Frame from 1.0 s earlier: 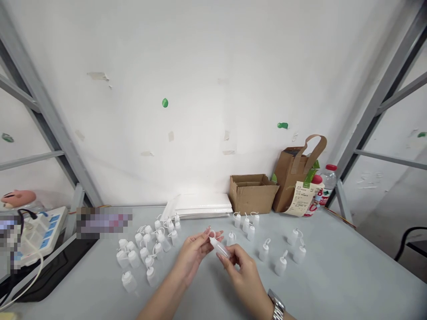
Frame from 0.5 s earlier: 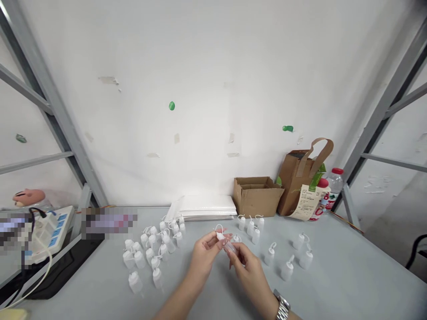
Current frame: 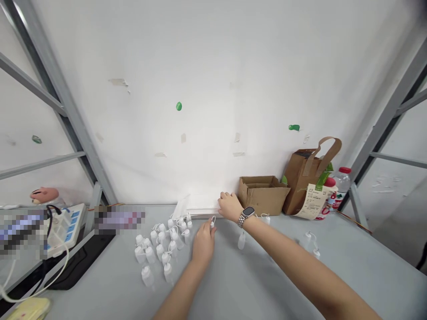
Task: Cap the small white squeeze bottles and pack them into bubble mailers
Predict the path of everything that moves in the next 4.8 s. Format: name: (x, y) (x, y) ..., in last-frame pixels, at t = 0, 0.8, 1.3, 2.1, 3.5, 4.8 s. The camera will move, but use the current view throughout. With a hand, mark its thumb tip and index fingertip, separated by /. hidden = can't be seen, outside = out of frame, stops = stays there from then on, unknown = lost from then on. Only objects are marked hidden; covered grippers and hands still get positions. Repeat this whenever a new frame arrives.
small white squeeze bottle: (277, 253) (277, 253) (277, 253) (253, 266) hidden hidden
small white squeeze bottle: (242, 240) (242, 240) (242, 240) (242, 240) (240, 240) (224, 259)
white bubble mailer: (210, 203) (250, 255) (227, 302) (238, 316) hidden (229, 313)
left hand: (213, 228)/(214, 219) (214, 226)/(209, 215) (223, 276)/(224, 272) (242, 300)/(235, 292) unknown
right hand: (219, 207)/(220, 205) (268, 251)/(266, 261) unknown

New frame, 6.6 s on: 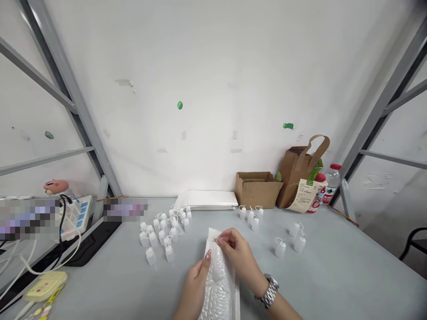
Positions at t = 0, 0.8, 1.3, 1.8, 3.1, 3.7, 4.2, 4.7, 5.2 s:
small white squeeze bottle: (280, 248) (280, 248) (280, 248) (280, 248) (280, 248) (283, 247) (258, 247) (242, 253) hidden
white bubble mailer: (220, 279) (229, 281) (305, 285) (397, 289) (379, 280) stops
white bubble mailer: (208, 198) (208, 198) (208, 198) (210, 197) (237, 282) (226, 273) (233, 281) (234, 284) (229, 280)
left hand: (214, 253)/(220, 266) (233, 278)/(230, 271) (224, 237)/(222, 231) (211, 206)/(216, 199) unknown
right hand: (218, 238)/(218, 240) (235, 244)/(228, 241) unknown

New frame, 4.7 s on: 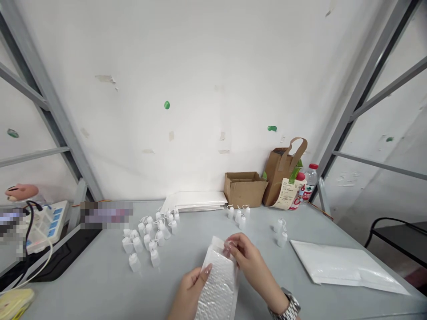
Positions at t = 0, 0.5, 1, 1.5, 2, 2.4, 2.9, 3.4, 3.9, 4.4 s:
small white squeeze bottle: (242, 222) (242, 222) (242, 229) (234, 233) (224, 245) (222, 242) (226, 244) (221, 251) hidden hidden
small white squeeze bottle: (238, 215) (238, 215) (238, 215) (238, 215) (238, 215) (238, 215) (238, 215) (238, 215) (238, 216) (222, 235)
left hand: (211, 264)/(214, 283) (207, 260)/(199, 283) (209, 262)/(213, 271) (208, 259)/(213, 270) (212, 262)/(220, 271) (214, 262)/(219, 276) (212, 263)/(218, 275) (209, 260)/(216, 271) (207, 261)/(214, 265) (209, 260)/(216, 265)
right hand: (228, 243)/(228, 248) (240, 224)/(240, 219) (244, 219)/(243, 222) (241, 217)/(239, 223) (228, 231)/(228, 237) (222, 244)/(221, 230) (224, 245)/(225, 243) (220, 248)/(224, 262) (240, 207)/(240, 208) (228, 227)/(226, 230)

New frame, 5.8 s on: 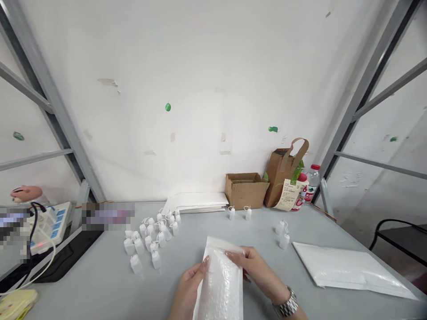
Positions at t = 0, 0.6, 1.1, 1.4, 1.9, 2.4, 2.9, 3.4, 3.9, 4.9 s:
small white squeeze bottle: (232, 213) (232, 213) (232, 213) (232, 213) (232, 213) (231, 214) (231, 215) (231, 215) (217, 224) hidden
white bubble mailer: (222, 283) (249, 283) (375, 247) (344, 245) (337, 245) stops
white bubble mailer: (197, 201) (197, 201) (197, 201) (197, 201) (197, 200) (196, 183) (208, 250) (206, 270) (209, 271) (211, 270)
left hand: (212, 259)/(220, 267) (221, 270)/(227, 269) (208, 259)/(216, 256) (207, 258)/(215, 256) (204, 259)/(211, 254) (204, 259)/(210, 255) (177, 247)/(198, 250) (202, 257)/(200, 254) (211, 267)/(207, 268) (202, 255)/(204, 259)
right hand: (229, 247)/(231, 261) (266, 260)/(264, 256) (346, 256)/(344, 246) (302, 252)/(303, 243) (207, 208)/(206, 206) (208, 190)/(205, 186) (221, 235)/(230, 253) (229, 212)/(233, 207) (220, 219)/(217, 220) (244, 205)/(252, 199)

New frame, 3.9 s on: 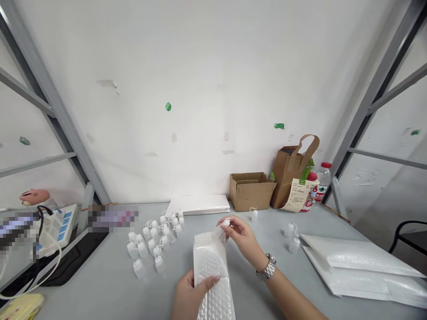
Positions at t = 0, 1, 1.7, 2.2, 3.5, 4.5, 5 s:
small white squeeze bottle: (254, 215) (255, 215) (220, 238) hidden hidden hidden hidden
small white squeeze bottle: (294, 244) (294, 244) (294, 244) (294, 244) (226, 246) hidden hidden
white bubble mailer: (213, 279) (216, 278) (217, 279) (217, 279) (222, 284) (222, 292) (246, 285)
left hand: (216, 274)/(212, 275) (206, 262)/(208, 265) (207, 263)/(214, 266) (205, 261)/(210, 264) (212, 269)/(221, 279) (209, 267)/(217, 278) (207, 268)/(220, 273)
right hand: (225, 223)/(221, 224) (249, 207)/(258, 200) (218, 231)/(220, 231) (222, 241)/(220, 246) (226, 239)/(223, 242) (236, 253)/(226, 264) (260, 259)/(261, 271)

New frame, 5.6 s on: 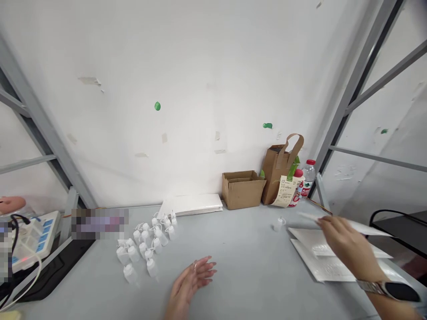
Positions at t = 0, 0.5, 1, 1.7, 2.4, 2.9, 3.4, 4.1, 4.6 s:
small white squeeze bottle: (278, 224) (278, 224) (278, 224) (278, 224) (226, 231) (218, 244) hidden hidden hidden
small white squeeze bottle: (171, 232) (171, 232) (171, 232) (171, 232) (171, 232) (171, 232) (171, 232) (172, 233) (202, 237)
white bubble mailer: (347, 225) (321, 225) stops
white bubble mailer: (193, 203) (193, 203) (190, 203) (210, 274) (208, 280) (208, 284) (199, 288) (197, 295) (201, 288)
left hand: (196, 262)/(209, 259) (200, 266)/(211, 260) (206, 269)/(214, 260) (193, 257)/(193, 251) (205, 263)/(204, 264) (201, 264)/(209, 272) (192, 259)/(198, 272) (191, 259)/(198, 269) (193, 262)/(201, 257)
right hand: (321, 227)/(317, 226) (239, 215)/(239, 209) (206, 203)/(207, 200) (244, 249)/(248, 258) (234, 223)/(229, 213) (218, 247)/(215, 237) (203, 242)/(207, 245) (170, 225)/(170, 228) (208, 222)/(206, 226)

